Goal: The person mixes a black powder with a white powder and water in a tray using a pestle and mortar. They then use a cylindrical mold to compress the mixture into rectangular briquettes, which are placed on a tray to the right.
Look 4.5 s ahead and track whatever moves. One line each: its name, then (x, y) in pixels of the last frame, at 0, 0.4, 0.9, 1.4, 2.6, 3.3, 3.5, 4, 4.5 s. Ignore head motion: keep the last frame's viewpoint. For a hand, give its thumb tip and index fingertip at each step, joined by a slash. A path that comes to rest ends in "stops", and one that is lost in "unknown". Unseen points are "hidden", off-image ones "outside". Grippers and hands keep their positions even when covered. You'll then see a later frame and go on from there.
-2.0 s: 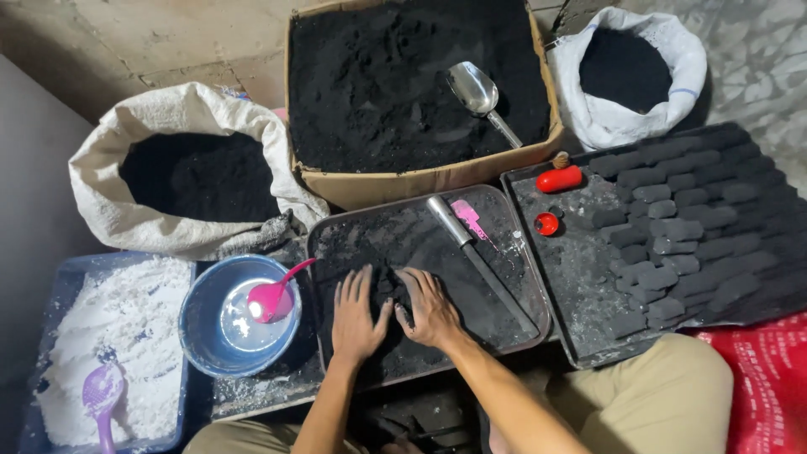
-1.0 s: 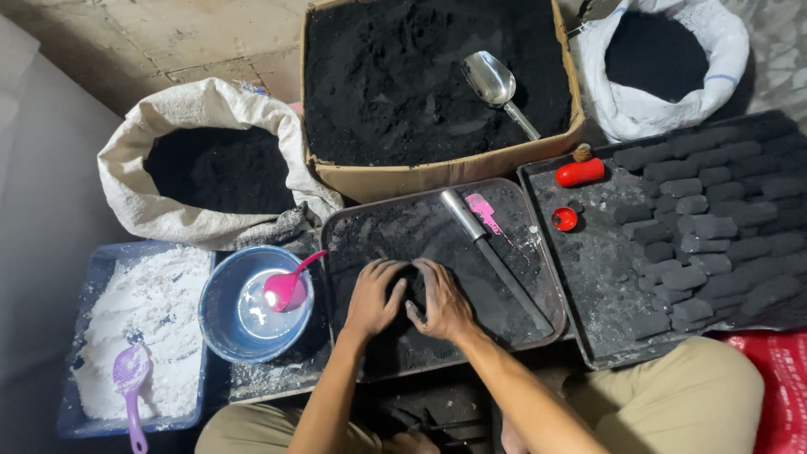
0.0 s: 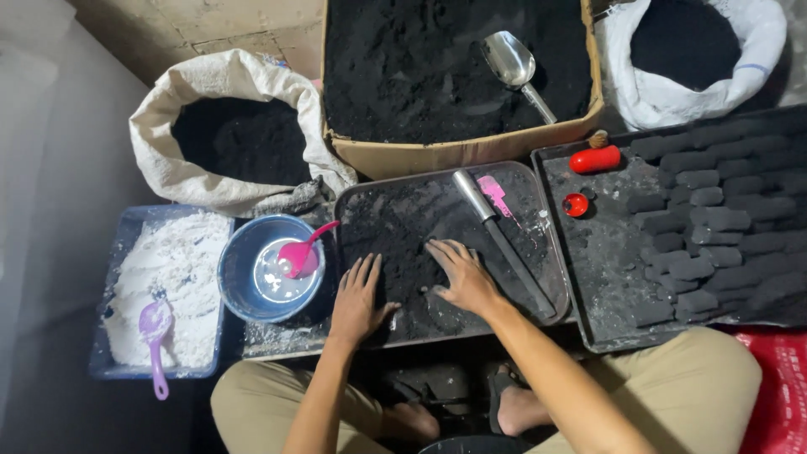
left hand: (397, 309)/(380, 256) (379, 333)/(362, 275) (370, 312)/(365, 272) (406, 283)/(385, 248) (398, 311)/(359, 279) (396, 260)/(368, 240) (384, 257)/(376, 237) (399, 253)/(400, 234) (411, 281)/(387, 249)
right hand: (433, 291)/(427, 248) (411, 321)/(418, 248) (404, 302)/(412, 243) (414, 310)/(408, 247) (403, 305)/(409, 243) (408, 306)/(414, 242) (413, 304)/(415, 241) stops

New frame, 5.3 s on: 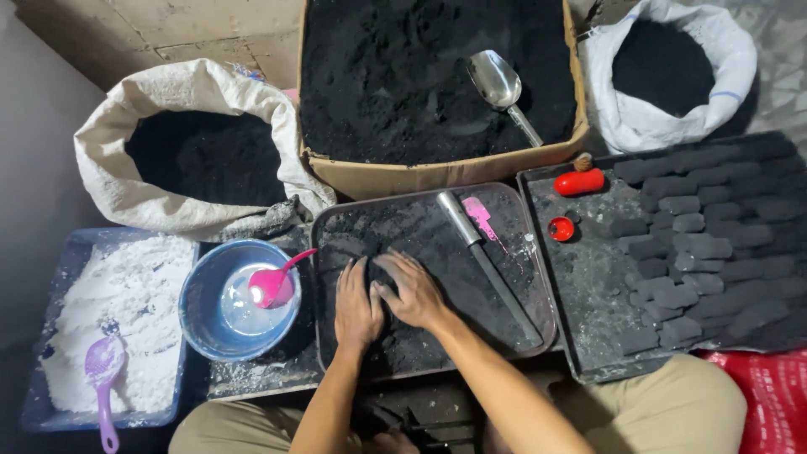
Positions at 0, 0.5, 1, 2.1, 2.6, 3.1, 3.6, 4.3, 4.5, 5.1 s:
metal cylindrical mold with dark plunger rod: (487, 262) (487, 262) (487, 262) (487, 262) (487, 262) (487, 262) (487, 262) (489, 264) (491, 266) (520, 236)
left hand: (373, 286)/(366, 259) (375, 283)/(370, 262) (375, 283)/(370, 263) (379, 285)/(378, 267) (372, 284)/(371, 265) (375, 282)/(372, 272) (363, 286)/(355, 265) (407, 310)/(376, 281) stops
right hand: (377, 288)/(374, 262) (393, 281)/(407, 244) (396, 278)/(397, 239) (402, 310)/(381, 276) (387, 330)/(403, 257) (394, 323)/(384, 285) (390, 326)/(383, 276) (501, 298)/(502, 271) (501, 300)/(506, 279) (544, 263)/(543, 242)

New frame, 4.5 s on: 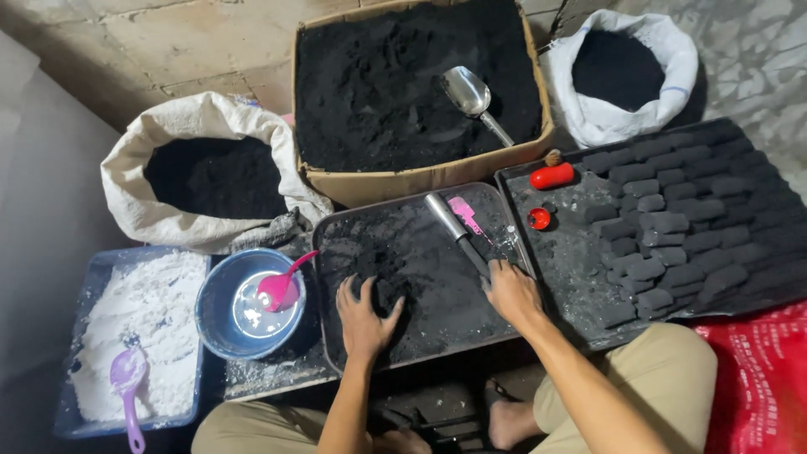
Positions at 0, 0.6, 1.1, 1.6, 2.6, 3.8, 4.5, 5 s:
metal cylindrical mold with dark plunger rod: (478, 259) (502, 229) (497, 236) (476, 256) (454, 269) stops
left hand: (402, 302)/(374, 279) (400, 301)/(371, 282) (399, 300)/(371, 281) (399, 299)/(371, 280) (380, 295)/(361, 273) (372, 283)/(366, 260) (366, 298)/(353, 277) (366, 297)/(354, 277)
right hand: (489, 289)/(493, 269) (526, 252)/(524, 234) (456, 282)/(477, 247) (432, 282)/(440, 255) (395, 295)/(395, 270) (397, 300)/(398, 292) (403, 297)/(404, 295) (398, 294)/(402, 277)

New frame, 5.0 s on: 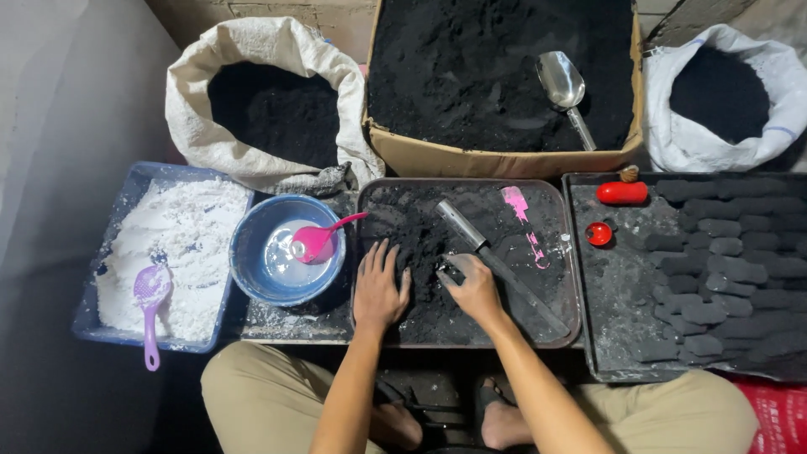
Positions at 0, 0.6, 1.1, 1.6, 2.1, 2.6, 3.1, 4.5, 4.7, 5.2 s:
right hand: (438, 275)/(446, 260) (443, 270)/(443, 268) (438, 269)/(443, 269) (442, 275)/(447, 272) (435, 307)/(450, 271) (410, 262)/(412, 249) (411, 315)/(424, 255) (412, 305)/(411, 254) (423, 293)/(410, 263) (416, 272)/(426, 238)

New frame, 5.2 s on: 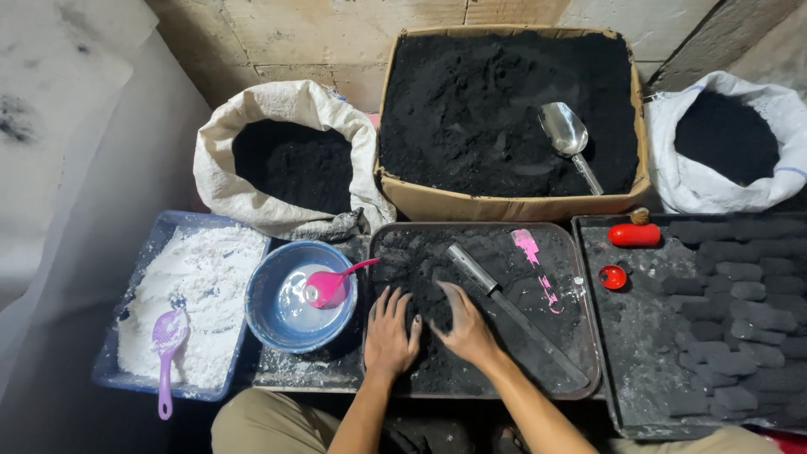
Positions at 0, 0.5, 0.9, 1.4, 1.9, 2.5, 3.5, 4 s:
mound of damp black powder mixture: (426, 306) (438, 320) (452, 324) (448, 317) (454, 322) (427, 311) (420, 308) (422, 315)
left hand: (418, 318)/(410, 295) (461, 340)/(431, 290) (447, 309)/(437, 302) (423, 307)/(429, 273) (458, 306)/(454, 280) (418, 313)/(415, 285) (410, 320)/(415, 294) (411, 323)/(417, 296)
right hand: (428, 319)/(438, 283) (468, 355)/(449, 316) (463, 339)/(469, 318) (461, 337)/(468, 318) (460, 337)/(471, 315) (425, 313)/(440, 278) (420, 311)/(425, 302) (424, 349)/(419, 303)

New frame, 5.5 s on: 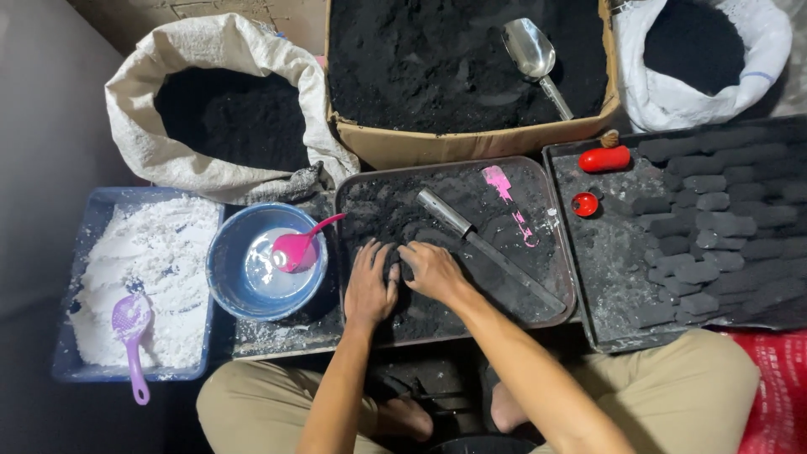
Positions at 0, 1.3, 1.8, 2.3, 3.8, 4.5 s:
left hand: (397, 267)/(390, 245) (395, 274)/(386, 240) (386, 268)/(386, 245) (389, 258)/(389, 250) (400, 231)/(396, 214) (407, 240)/(402, 248)
right hand: (409, 273)/(399, 255) (388, 259)/(386, 235) (403, 249)/(395, 234) (406, 274)/(405, 257) (414, 256)/(415, 241) (413, 255)/(413, 245)

